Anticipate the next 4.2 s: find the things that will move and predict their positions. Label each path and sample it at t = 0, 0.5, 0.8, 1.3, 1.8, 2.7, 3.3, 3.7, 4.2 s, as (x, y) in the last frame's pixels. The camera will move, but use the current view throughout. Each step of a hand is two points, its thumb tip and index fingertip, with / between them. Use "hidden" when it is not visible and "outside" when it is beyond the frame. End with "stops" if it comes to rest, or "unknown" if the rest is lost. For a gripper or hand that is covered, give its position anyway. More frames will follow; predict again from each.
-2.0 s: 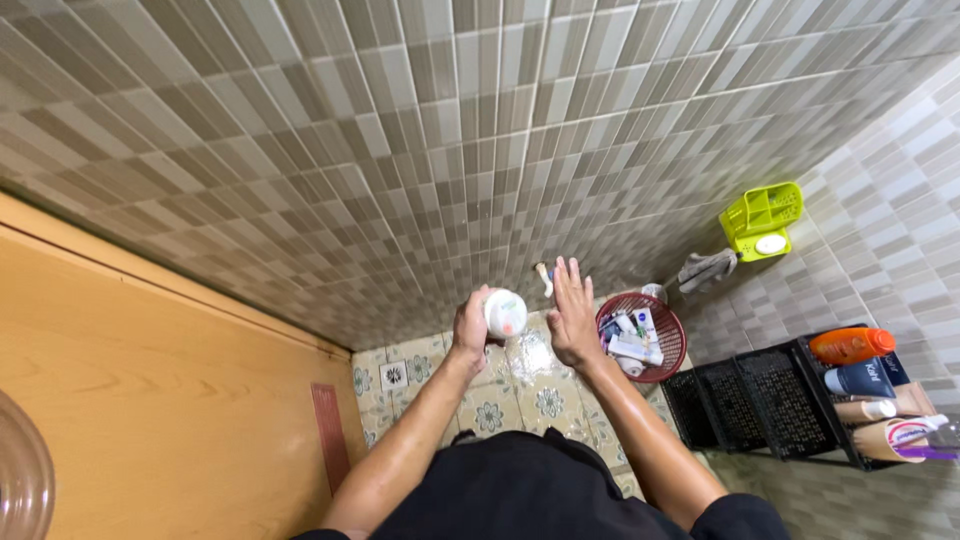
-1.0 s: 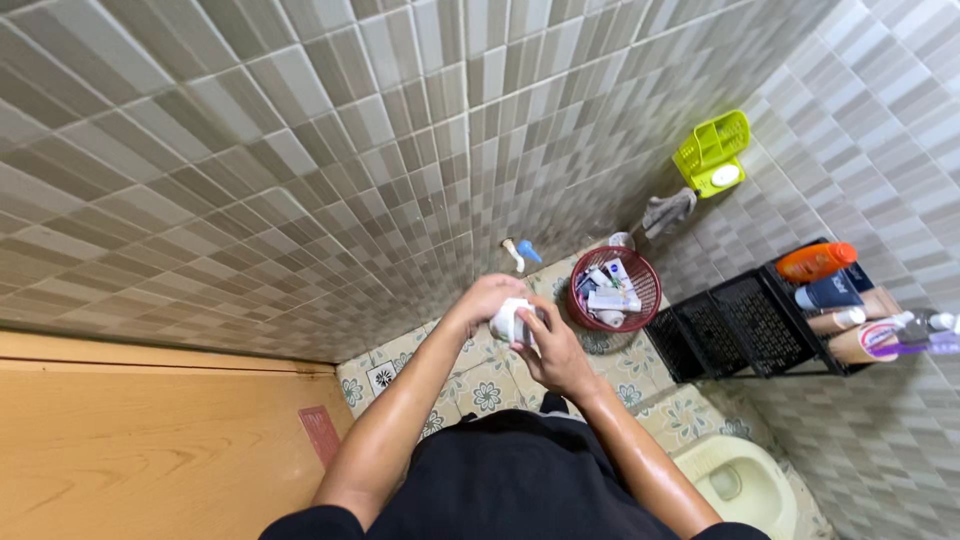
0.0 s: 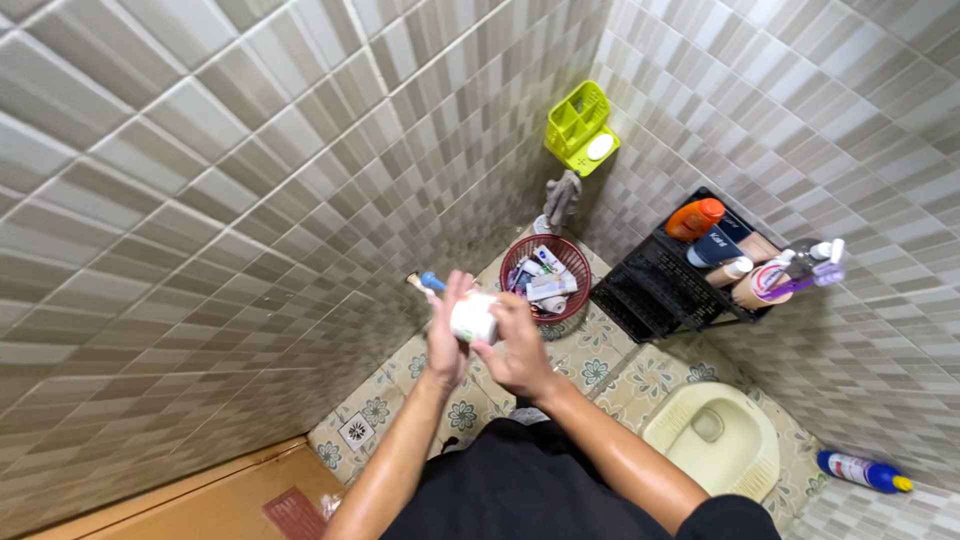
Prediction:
small white cream jar: (474, 318) (517, 282) (515, 278) (496, 236) (510, 222) (697, 350) (637, 334) (613, 334) (633, 363)
gray cloth: (561, 197) (561, 197) (561, 197) (557, 188) (550, 206) (690, 389) (630, 361) (605, 384) (633, 399)
left hand: (423, 297)/(456, 275) (461, 272)/(470, 257) (494, 263)/(517, 276) (481, 213)/(506, 233) (502, 199)/(517, 219) (702, 360)/(706, 349) (638, 323)/(648, 330) (615, 337)/(625, 307) (636, 355)/(643, 338)
right hand: (479, 341)/(497, 300) (523, 287)/(555, 260) (520, 280)/(529, 263) (557, 189)/(586, 182) (566, 188)/(563, 198) (702, 399)/(729, 395) (636, 368)/(671, 350) (608, 382)/(600, 362) (627, 420)/(610, 405)

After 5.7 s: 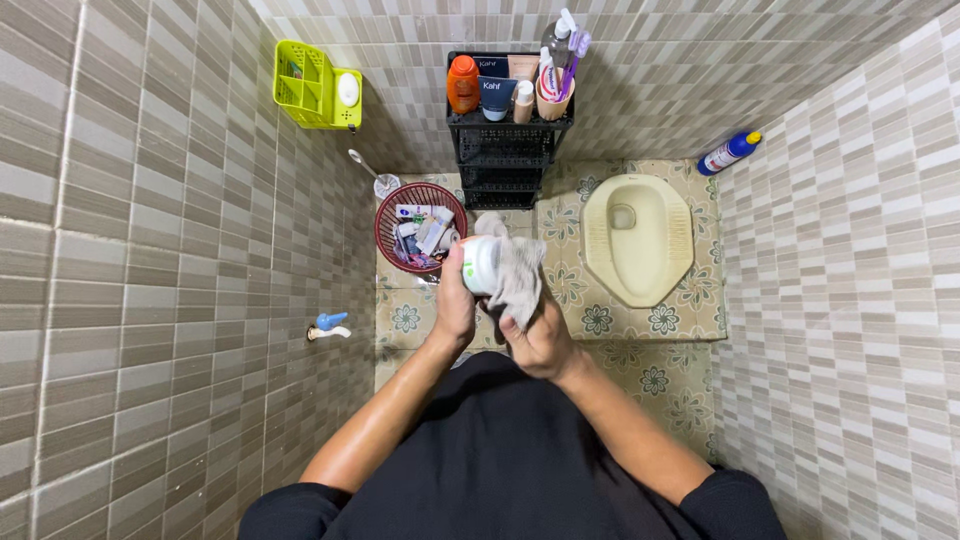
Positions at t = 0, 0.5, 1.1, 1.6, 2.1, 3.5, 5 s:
small white cream jar: (482, 266) (482, 264) (482, 261) (481, 261) (483, 263) (510, 282) (498, 246)
gray cloth: (516, 276) (515, 264) (511, 266) (513, 279) (516, 293) (536, 271) (530, 262)
left hand: (450, 246)/(487, 239) (452, 246)/(484, 242) (465, 245)/(491, 243) (455, 242)/(490, 240) (456, 238)/(492, 243) (490, 259)/(502, 262) (498, 245)/(487, 224)
right hand: (499, 314)/(497, 279) (503, 295)/(496, 268) (504, 306)/(495, 283) (504, 324)/(497, 299) (514, 334)/(503, 316) (545, 275)/(531, 257) (508, 296)/(517, 253)

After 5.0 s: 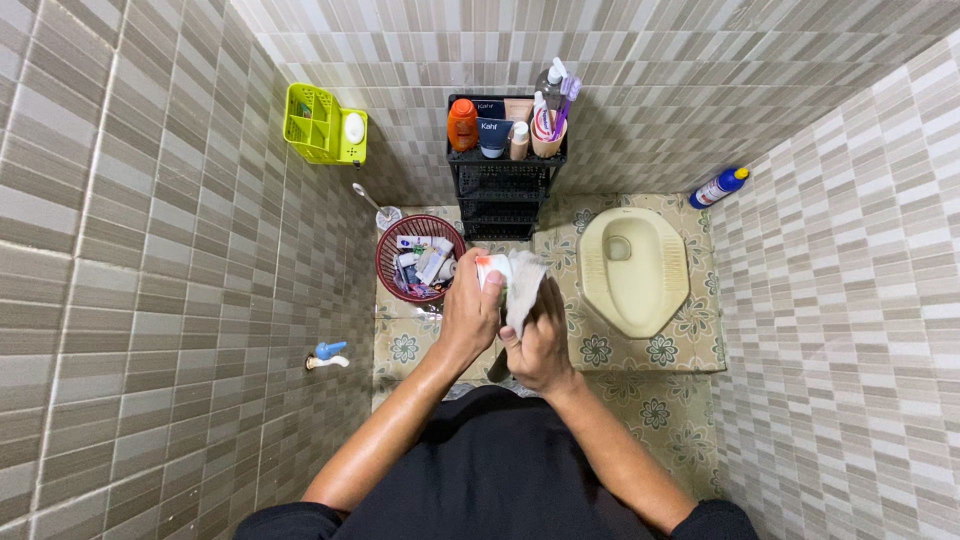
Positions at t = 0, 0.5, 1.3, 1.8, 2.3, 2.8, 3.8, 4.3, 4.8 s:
small white cream jar: (494, 273) (492, 276) (483, 275) (488, 275) (499, 278) (520, 278) (516, 296) (514, 296) (506, 282)
gray cloth: (523, 288) (521, 293) (507, 284) (520, 294) (525, 310) (554, 271) (542, 282) (538, 279) (529, 269)
left hand: (493, 272)/(483, 252) (489, 275)/(485, 256) (477, 268)/(478, 252) (483, 271)/(481, 248) (502, 278)/(488, 249) (533, 306)/(503, 247) (531, 321)/(518, 281) (512, 288)/(520, 279) (502, 276)/(515, 281)
right hand: (503, 321)/(511, 280) (506, 325)/(504, 291) (494, 329)/(495, 295) (519, 315)/(517, 278) (536, 295)/(515, 275) (558, 273)/(537, 259) (552, 317)/(532, 284) (553, 297)/(527, 256) (539, 287)/(522, 253)

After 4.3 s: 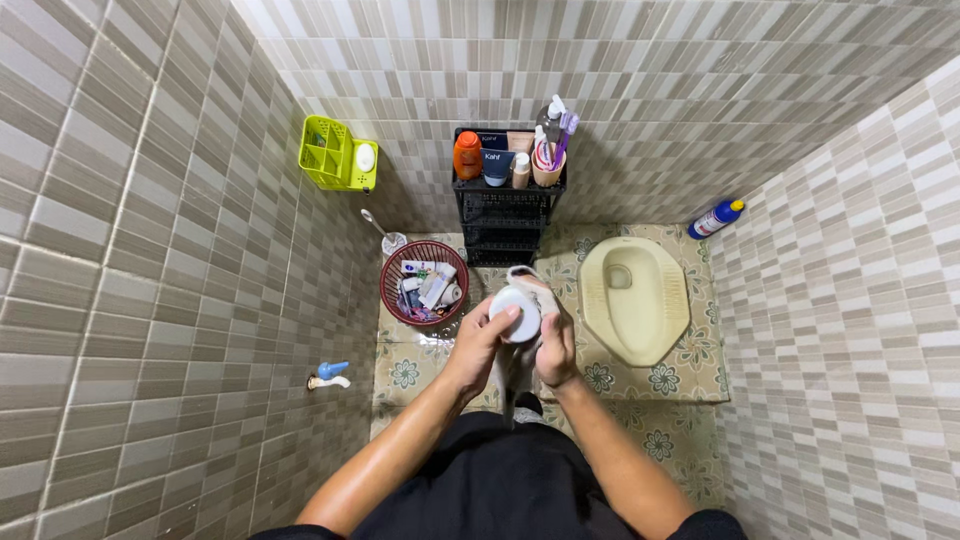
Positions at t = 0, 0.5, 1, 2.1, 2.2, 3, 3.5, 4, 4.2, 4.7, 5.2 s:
small white cream jar: (514, 315) (507, 302) (513, 306) (520, 297) (515, 300) (520, 312) (527, 304) (514, 296) (525, 306) (515, 291) (502, 296)
gray cloth: (537, 299) (529, 290) (522, 333) (518, 347) (521, 350) (529, 347) (513, 367) (527, 316) (504, 368) (539, 289) (531, 299)
left hand: (513, 308)/(521, 300) (503, 296)/(516, 302) (518, 305)/(520, 298) (521, 304)/(522, 290) (516, 314)/(515, 297) (521, 318)/(518, 292) (535, 320)/(527, 305) (506, 292)/(528, 296) (523, 310)/(526, 311) (507, 291)/(529, 297) (488, 291)/(515, 289)
right hand: (551, 315)/(527, 278) (539, 306)/(523, 275) (547, 301)/(523, 278) (550, 295)/(532, 270) (547, 288)/(522, 276) (559, 301)/(526, 279) (561, 293)/(528, 283) (533, 337)/(527, 295) (556, 294)/(528, 278) (536, 348)/(533, 296) (530, 363)/(532, 307)

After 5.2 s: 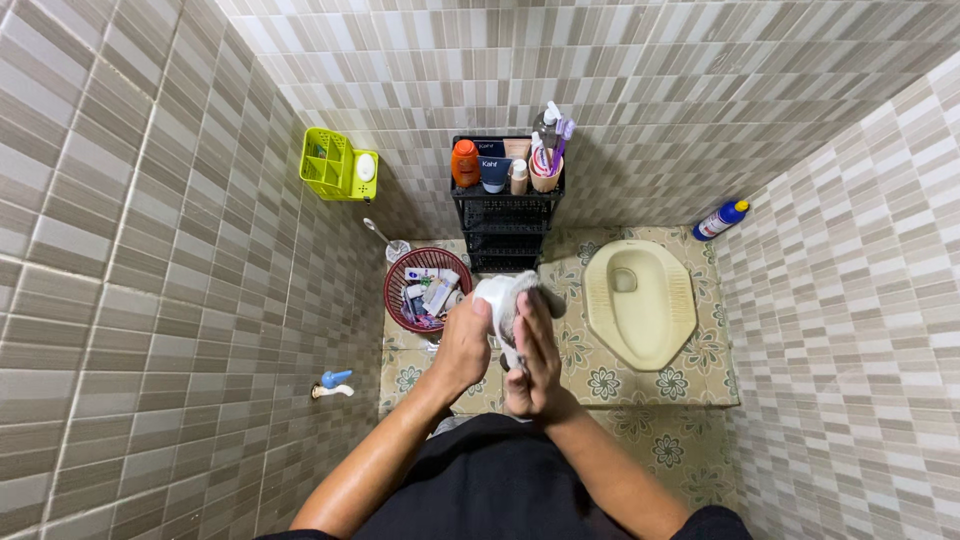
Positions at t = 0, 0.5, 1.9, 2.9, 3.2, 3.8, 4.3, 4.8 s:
small white cream jar: (494, 300) (480, 297) (534, 221) (545, 224) (537, 212) stops
gray cloth: (521, 303) (511, 311) (533, 306) (530, 358) (523, 377) (517, 352) (505, 306) (480, 314)
left hand: (478, 296)/(508, 293) (457, 282)/(496, 288) (541, 235)/(526, 212) (547, 227)/(537, 215) (532, 234)/(516, 206) (502, 358)/(495, 341) (430, 307)/(436, 293) (398, 284)/(411, 279)
right hand: (520, 368)/(521, 312) (500, 348)/(502, 293) (554, 304)/(535, 302) (551, 368)/(537, 366) (544, 371)/(534, 372) (525, 328)/(524, 328) (559, 312)/(567, 298) (572, 293)/(562, 290)

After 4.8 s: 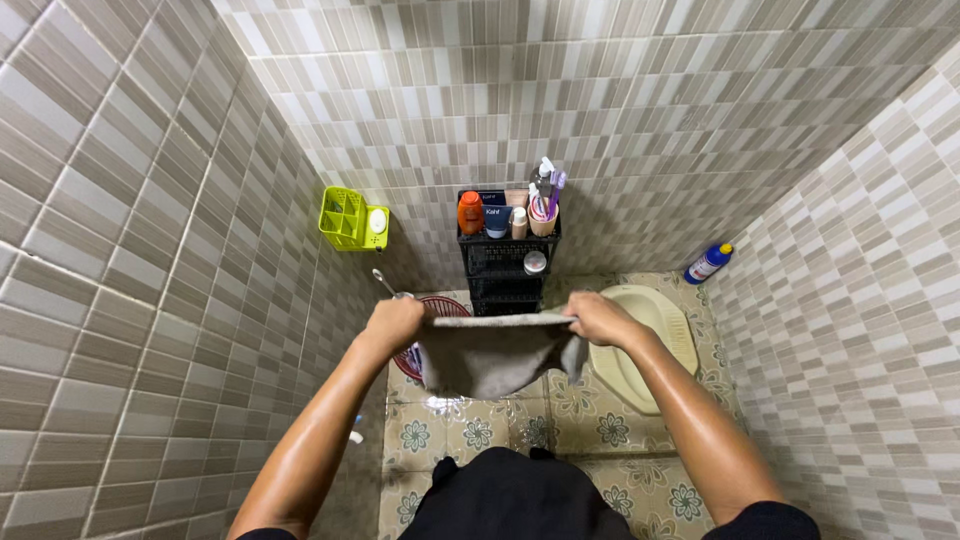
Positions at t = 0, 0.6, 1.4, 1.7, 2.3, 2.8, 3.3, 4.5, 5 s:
gray cloth: (495, 351) (499, 423) (441, 443) (404, 379) (380, 265) (387, 265) (389, 274) stops
small green bottle with white cap: (429, 343) (429, 343) (429, 343) (429, 343) (429, 343) (429, 343) (429, 343) (389, 445) (379, 468)
left hand: (423, 325)/(433, 321) (431, 397)/(439, 392) (386, 448)/(406, 444) (381, 377)/(375, 363) (379, 265)/(364, 264) (378, 264)/(384, 267) (384, 295)/(388, 293) (376, 450)/(384, 437) (360, 479)/(360, 470)
right hand: (575, 328)/(567, 326) (562, 377)/(546, 375) (483, 409)/(477, 407) (435, 354)/(419, 352) (397, 270)/(394, 260) (398, 266)/(393, 261) (425, 310)/(421, 306) (376, 437)/(371, 432) (356, 434)/(346, 429)

